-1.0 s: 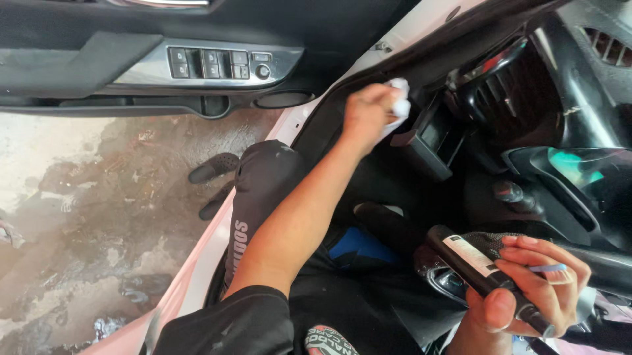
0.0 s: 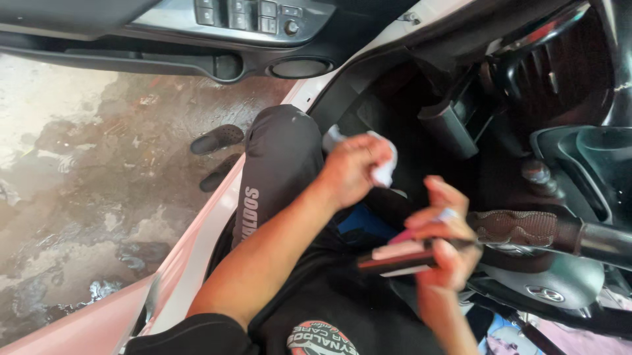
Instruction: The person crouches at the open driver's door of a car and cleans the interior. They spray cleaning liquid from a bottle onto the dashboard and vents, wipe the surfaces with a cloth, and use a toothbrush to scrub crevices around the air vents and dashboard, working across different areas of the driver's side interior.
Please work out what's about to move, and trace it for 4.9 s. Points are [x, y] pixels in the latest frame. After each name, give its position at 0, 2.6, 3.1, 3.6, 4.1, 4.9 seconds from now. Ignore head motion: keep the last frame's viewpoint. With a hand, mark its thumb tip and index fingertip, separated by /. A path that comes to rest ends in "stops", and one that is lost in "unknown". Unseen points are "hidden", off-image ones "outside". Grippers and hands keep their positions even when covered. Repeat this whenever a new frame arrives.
black spray bottle with white label: [410, 256] hidden hidden hidden [437, 278] [407, 273]
white-pink wiping cloth: [373, 158] hidden hidden hidden [469, 233] [359, 136]
blue and pink toothbrush: [427, 225] [439, 69] [425, 90] [399, 126] [463, 237] [453, 236]
left hand: [381, 143]/[386, 150] [436, 75]/[432, 71] [419, 90]/[404, 90] [400, 113]/[386, 114] [439, 240]/[433, 229] [349, 144]/[353, 124]

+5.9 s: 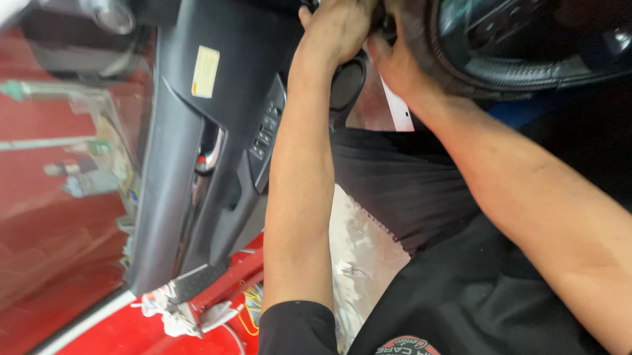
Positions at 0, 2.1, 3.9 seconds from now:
black spray bottle with white label: [387, 28] hidden [391, 183]
left hand: [368, 3]/[369, 2] [309, 32]/[308, 23] [350, 3]/[345, 16]
right hand: [366, 28]/outside [347, 67]/[344, 33] [387, 193]/[369, 169]

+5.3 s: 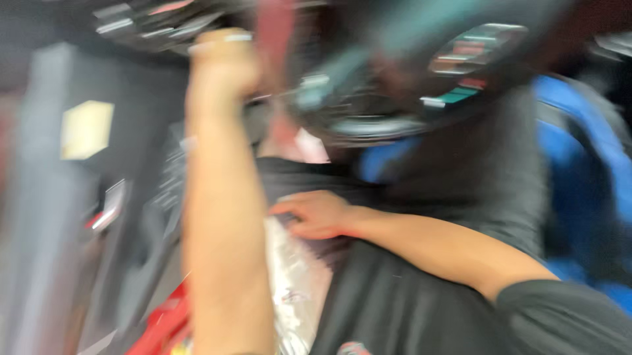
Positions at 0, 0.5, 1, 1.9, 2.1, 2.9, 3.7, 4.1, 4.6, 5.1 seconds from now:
black spray bottle with white label: hidden [318, 206] [282, 161] [285, 167] [284, 168] [315, 218] [316, 202] [287, 205] [287, 191] [282, 202]
white-pink wiping cloth: [235, 37] [160, 111] [239, 49] [246, 40] [234, 52] [182, 100] [242, 61] [248, 139] [261, 144] [293, 160]
blue and pink toothbrush: hidden hidden hidden hidden hidden [291, 189] [294, 171] [265, 163] [272, 165] [330, 197]
left hand: [251, 53]/[255, 53] [129, 100]/[117, 95] [240, 68]/[237, 34] [259, 42]/[240, 17] [259, 37]/[235, 19] [137, 81]/[138, 79] [213, 57]/[217, 56] [235, 159]/[232, 146] [312, 213]/[297, 186] [276, 214]/[269, 183]
right hand: [293, 231]/[273, 211] [302, 207]/[286, 189] [247, 123]/[254, 57] [245, 117]/[260, 73] [247, 117]/[262, 72] [293, 207]/[282, 167] [294, 189]/[292, 179] [269, 179]/[259, 173] [273, 182]/[271, 169] [309, 173]/[308, 170]

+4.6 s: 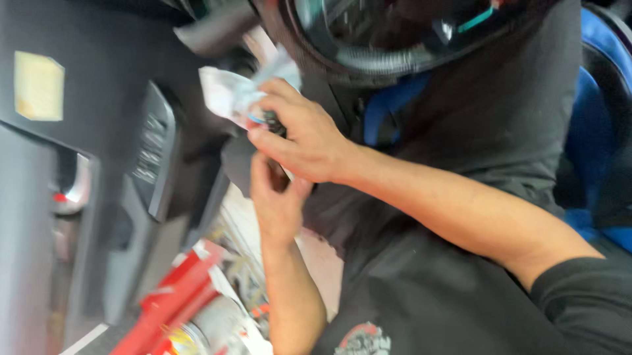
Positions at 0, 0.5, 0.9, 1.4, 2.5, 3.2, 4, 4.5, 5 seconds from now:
black spray bottle with white label: [276, 148] [272, 160] [256, 120] [249, 93] [390, 75] [348, 53] [244, 115] outside outside
white-pink wiping cloth: [242, 91] [280, 111] [262, 129] [273, 137] hidden [330, 81] [338, 106] [327, 115] [351, 121]
blue and pink toothbrush: [257, 116] [326, 152] [334, 153] [336, 93] [399, 140] [360, 112] [342, 126] [350, 99] [365, 103]
left hand: [307, 171]/[287, 145] [265, 174]/[255, 141] [268, 128]/[250, 105] [270, 97]/[202, 51] outside [232, 33]/[233, 7] [246, 101]/[174, 31] outside outside
right hand: [259, 137]/[256, 123] [300, 124]/[298, 124] [316, 136]/[315, 102] [319, 114]/[319, 89] [401, 106]/[394, 95] [358, 98]/[357, 81] [317, 141]/[314, 86] [321, 117]/[328, 99] [338, 118]/[337, 108]

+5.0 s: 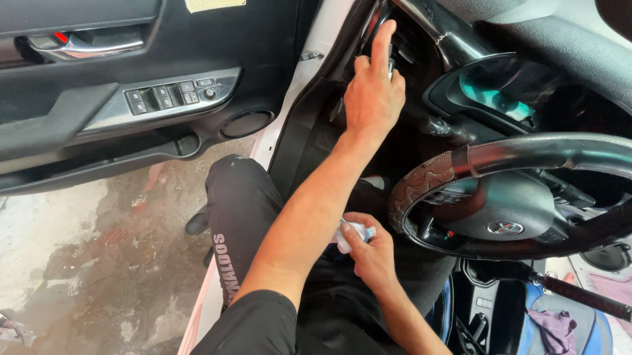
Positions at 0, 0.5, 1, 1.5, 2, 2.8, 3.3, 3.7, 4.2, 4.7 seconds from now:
black spray bottle with white label: [387, 67] [378, 102] [397, 65] hidden hidden [428, 211] [482, 238] [534, 232] [545, 237] [535, 239]
white-pink wiping cloth: [349, 236] [356, 240] [359, 243] [362, 232] [356, 216] [374, 208] [395, 145] [385, 54] [380, 56] [392, 80]
blue and pink toothbrush: [367, 234] [370, 254] [379, 245] [382, 262] [378, 245] [430, 234] [415, 215] [451, 201] [471, 199] [461, 205]
left hand: [396, 73]/[387, 20] [389, 108]/[375, 64] [400, 71]/[396, 20] [393, 69]/[393, 45] [389, 73]/[389, 27] [369, 242]/[364, 209] [381, 127]/[379, 107] [417, 63]/[423, 41] [407, 63]/[410, 44] [400, 89]/[404, 67]
right hand: [346, 228]/[343, 220] [355, 230]/[351, 223] [361, 237]/[355, 231] [377, 240]/[371, 228] [380, 221]/[371, 205] [406, 231]/[397, 211] [434, 230]/[440, 202] [483, 219]/[498, 193] [500, 226]/[516, 205] [488, 223]/[501, 199]

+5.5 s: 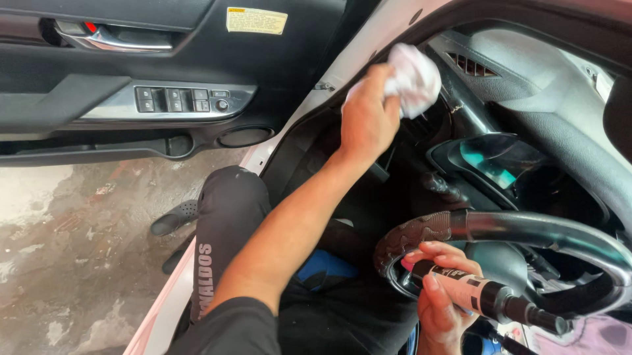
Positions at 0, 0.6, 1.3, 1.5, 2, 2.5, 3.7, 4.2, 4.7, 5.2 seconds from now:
black spray bottle with white label: [472, 293] [490, 313] [509, 342] [460, 304] [471, 302] [475, 308] outside [626, 288] outside outside
white-pink wiping cloth: [410, 79] [466, 87] [403, 37] [388, 174] [431, 269] [443, 272] [619, 244] [619, 245] stops
blue and pink toothbrush: [411, 264] [422, 274] [430, 299] [394, 289] [387, 290] hidden [462, 101] [493, 115] [459, 161] [499, 123]
left hand: [400, 94]/[402, 72] [515, 90]/[509, 80] [413, 40]/[414, 38] [389, 181]/[392, 166] [421, 267]/[449, 247] [436, 271]/[449, 261] [455, 95]/[433, 93] [480, 103]/[462, 89] [465, 157]/[451, 167] [476, 102]/[470, 108]
right hand: [429, 280]/[444, 258] [445, 295]/[459, 278] [464, 323]/[473, 298] [421, 298]/[422, 282] [445, 307]/[434, 283] [439, 311]/[432, 286] [594, 261]/[609, 258] [583, 253]/[591, 250] [583, 253]/[595, 254] [587, 259]/[621, 253]

